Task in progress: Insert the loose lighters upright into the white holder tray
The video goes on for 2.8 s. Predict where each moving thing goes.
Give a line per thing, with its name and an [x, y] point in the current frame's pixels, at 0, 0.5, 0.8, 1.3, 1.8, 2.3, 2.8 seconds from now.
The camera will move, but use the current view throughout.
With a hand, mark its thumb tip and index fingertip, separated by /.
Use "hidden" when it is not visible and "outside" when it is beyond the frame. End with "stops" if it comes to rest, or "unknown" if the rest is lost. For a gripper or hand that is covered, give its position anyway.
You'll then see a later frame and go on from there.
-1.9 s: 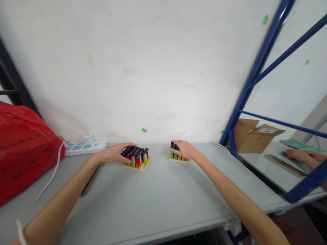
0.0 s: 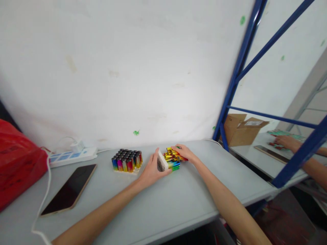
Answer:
bunch of colorful lighters: [173, 157] [176, 159] [176, 159] [177, 160] [177, 159] [181, 159] [174, 163]
right hand: [171, 146]/[173, 152] [175, 148]/[178, 152] [175, 149]/[177, 152] [176, 143]/[172, 147] [176, 150]/[175, 151] [161, 159]/[159, 161] [165, 153]/[166, 157]

